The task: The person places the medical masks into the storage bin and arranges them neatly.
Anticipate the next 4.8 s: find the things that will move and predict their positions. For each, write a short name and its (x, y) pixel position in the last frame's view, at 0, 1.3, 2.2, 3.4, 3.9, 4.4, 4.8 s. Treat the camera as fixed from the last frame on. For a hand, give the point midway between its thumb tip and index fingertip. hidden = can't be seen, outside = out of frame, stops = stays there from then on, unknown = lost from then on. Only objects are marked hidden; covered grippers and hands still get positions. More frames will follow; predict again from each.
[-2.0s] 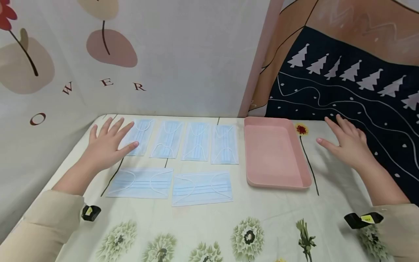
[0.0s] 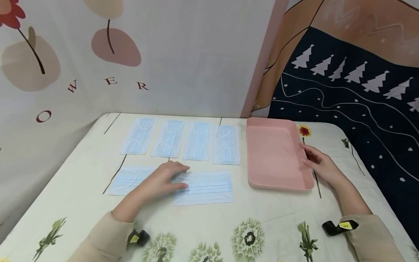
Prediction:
light blue medical mask: (204, 188) (204, 189) (212, 183) (257, 150) (273, 142) (278, 144) (278, 145)
left hand: (182, 177) (196, 175) (200, 170) (234, 146) (252, 140) (260, 140) (259, 140)

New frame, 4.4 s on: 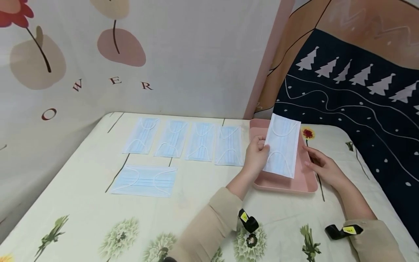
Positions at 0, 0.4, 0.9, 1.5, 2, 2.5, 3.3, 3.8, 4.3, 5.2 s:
light blue medical mask: (282, 146) (281, 147) (278, 152) (278, 155) stops
left hand: (263, 142) (262, 141) (261, 144) (260, 148) (263, 152) (266, 155) (269, 156) (273, 153) (276, 153) (213, 165)

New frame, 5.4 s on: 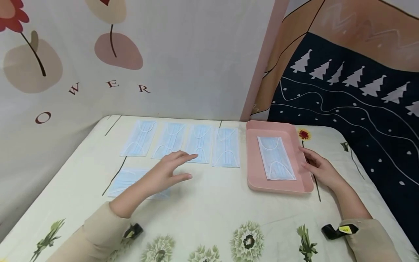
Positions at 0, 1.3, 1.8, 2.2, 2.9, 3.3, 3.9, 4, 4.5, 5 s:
light blue medical mask: (137, 183) (137, 183) (143, 184) (143, 184) (142, 185) (142, 184) (143, 186) (145, 186) (156, 183) (177, 174)
left hand: (189, 167) (146, 174) (147, 172) (146, 172) (143, 174) (144, 174) (145, 173) (145, 171) (153, 167) (168, 161)

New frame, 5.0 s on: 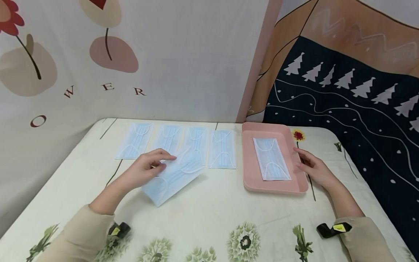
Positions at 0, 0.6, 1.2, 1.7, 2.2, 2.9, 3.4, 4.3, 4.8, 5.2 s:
light blue medical mask: (174, 175) (209, 165) (237, 158) (253, 152) (265, 147) (273, 152) (275, 155) (276, 158) stops
left hand: (164, 163) (197, 155) (222, 148) (236, 142) (249, 137) (256, 141) (259, 146) (259, 152) stops

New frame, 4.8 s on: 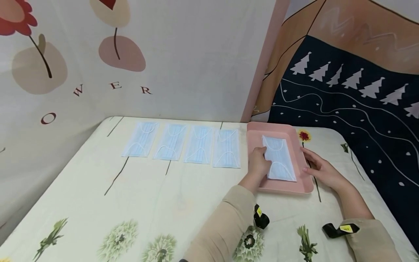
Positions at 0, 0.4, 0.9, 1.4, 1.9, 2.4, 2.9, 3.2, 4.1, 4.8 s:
left hand: (262, 154) (263, 155) (268, 152) (266, 143) (244, 133) (209, 129) (172, 134) (149, 131) (122, 130) (125, 136)

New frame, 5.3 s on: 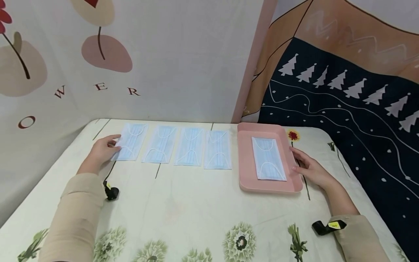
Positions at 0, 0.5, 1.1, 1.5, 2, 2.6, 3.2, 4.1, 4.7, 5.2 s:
light blue medical mask: (129, 142) (128, 143) (129, 145) (130, 142) (135, 134) (163, 129) (188, 133) (235, 141) (246, 140) (261, 142)
left hand: (113, 142) (113, 144) (112, 144) (112, 142) (116, 133) (145, 129) (172, 134) (221, 140) (237, 140) (249, 141)

